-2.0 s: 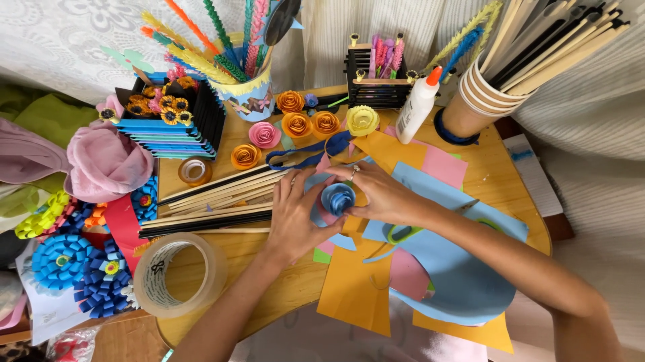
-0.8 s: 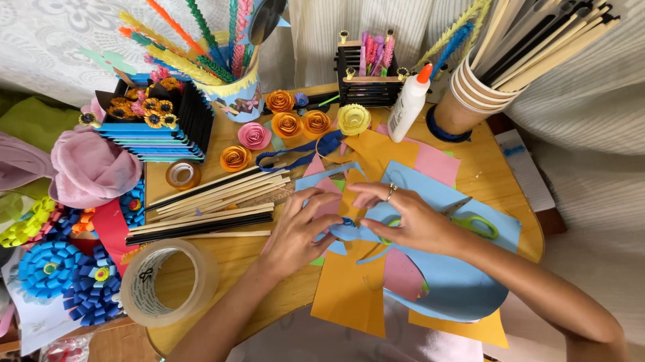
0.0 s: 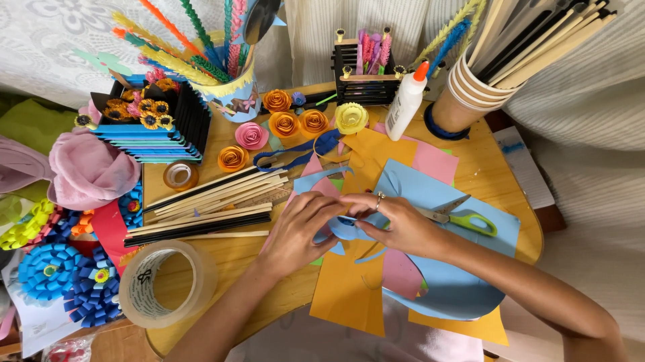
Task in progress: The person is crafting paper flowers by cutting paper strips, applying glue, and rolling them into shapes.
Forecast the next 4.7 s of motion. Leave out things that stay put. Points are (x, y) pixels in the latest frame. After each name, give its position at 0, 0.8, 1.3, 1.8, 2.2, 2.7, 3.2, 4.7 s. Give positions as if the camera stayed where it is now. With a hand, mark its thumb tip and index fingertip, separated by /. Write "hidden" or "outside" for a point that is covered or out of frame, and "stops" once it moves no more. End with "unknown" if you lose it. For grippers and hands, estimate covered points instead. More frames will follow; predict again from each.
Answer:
blue rolled paper rose: (345, 226) (342, 227) (335, 219) (335, 222) (332, 222) (334, 218) (329, 217) (325, 209)
left hand: (334, 229)/(346, 208) (333, 230)/(340, 215) (328, 224)/(332, 209) (330, 226)/(334, 211) (332, 223)/(335, 211) (335, 226)/(332, 213) (335, 226)/(327, 223) (329, 214)/(325, 216)
right hand: (359, 223)/(339, 195) (360, 221)/(344, 194) (350, 233)/(347, 197) (350, 226)/(343, 203) (348, 227)/(343, 202) (348, 226)/(343, 199) (344, 216)/(336, 183) (348, 205)/(336, 187)

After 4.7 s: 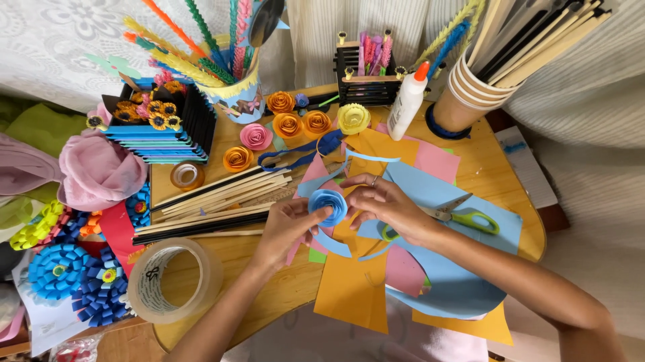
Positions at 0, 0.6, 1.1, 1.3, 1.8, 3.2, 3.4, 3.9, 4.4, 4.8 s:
blue rolled paper rose: (328, 206) (334, 216) (334, 211) (335, 206) (336, 204) (333, 215) (332, 212) (334, 211) (344, 224) (346, 226)
left hand: (332, 211)/(327, 213) (340, 223)/(333, 216) (339, 220)/(332, 212) (342, 226)/(335, 210) (333, 227)/(335, 210) (331, 219)/(329, 213) (332, 219)/(331, 213) (333, 218)/(332, 210) (337, 228)/(342, 213) (340, 230)/(343, 217)
right hand: (350, 202)/(338, 184) (351, 217)/(340, 185) (351, 208)/(345, 181) (352, 203)/(346, 177) (354, 198)/(349, 172) (353, 200)/(345, 179) (349, 208)/(341, 177) (339, 220)/(331, 186) (355, 229)/(350, 202) (354, 229)/(349, 206)

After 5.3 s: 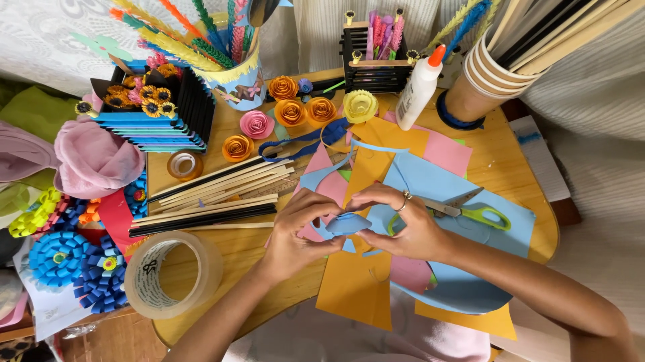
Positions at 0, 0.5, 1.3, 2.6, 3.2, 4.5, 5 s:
blue rolled paper rose: (348, 223) (353, 223) (363, 249) (352, 181) (344, 176) (343, 180) (345, 175)
left hand: (342, 229)/(342, 214) (339, 227)/(349, 218) (355, 256)/(365, 254) (346, 177)/(340, 179) (345, 166)/(340, 169) (349, 177)/(342, 169) (356, 176)/(346, 160)
right hand: (356, 231)/(353, 197) (365, 231)/(366, 203) (406, 238)/(370, 244) (355, 154)/(343, 147) (358, 170)/(352, 151) (365, 158)/(355, 150) (358, 171)/(355, 151)

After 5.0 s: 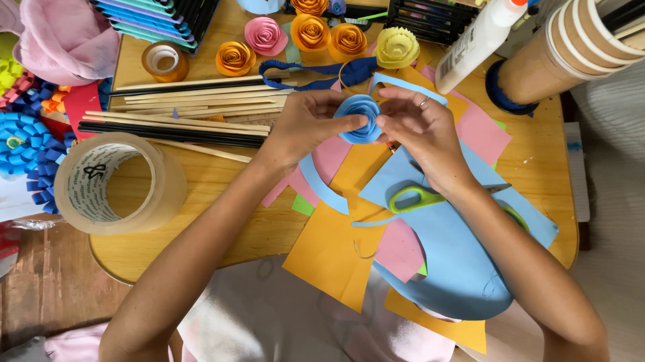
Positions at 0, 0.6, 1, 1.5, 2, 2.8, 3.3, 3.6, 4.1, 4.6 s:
blue rolled paper rose: (359, 120) (360, 177) (359, 171) (352, 164) (351, 163) (350, 163) (346, 148) stops
left hand: (372, 127)/(364, 106) (357, 180)/(375, 150) (351, 118)/(362, 99) (349, 106)/(358, 96) (348, 107)/(359, 97) (351, 111)/(360, 102) (356, 111)/(360, 103) (357, 113)/(359, 106) (345, 143)/(356, 141) (341, 152)/(353, 147)
right hand: (376, 120)/(378, 96) (389, 111)/(384, 90) (371, 161)/(359, 155) (369, 150)/(352, 157) (358, 162)/(354, 165) (356, 169)/(349, 169) (360, 159)/(352, 158) (367, 150)/(371, 147) (380, 139)/(361, 148) (379, 143)/(363, 155)

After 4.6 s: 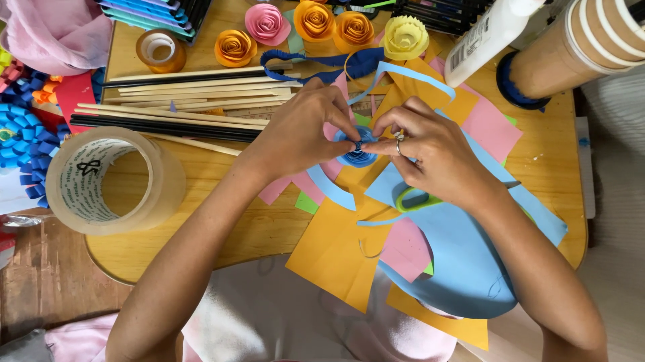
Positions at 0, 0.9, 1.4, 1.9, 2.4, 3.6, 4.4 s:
left hand: (348, 147)/(360, 142) (350, 148)/(364, 142) (352, 147)/(366, 141) (355, 147)/(364, 142) (355, 150)/(365, 142) (358, 147)/(365, 141) (363, 141)/(371, 140)
right hand: (387, 139)/(371, 152) (383, 143)/(364, 158) (393, 133)/(368, 146) (392, 136)/(369, 149) (390, 136)/(374, 152) (402, 122)/(377, 134) (403, 123)/(379, 134)

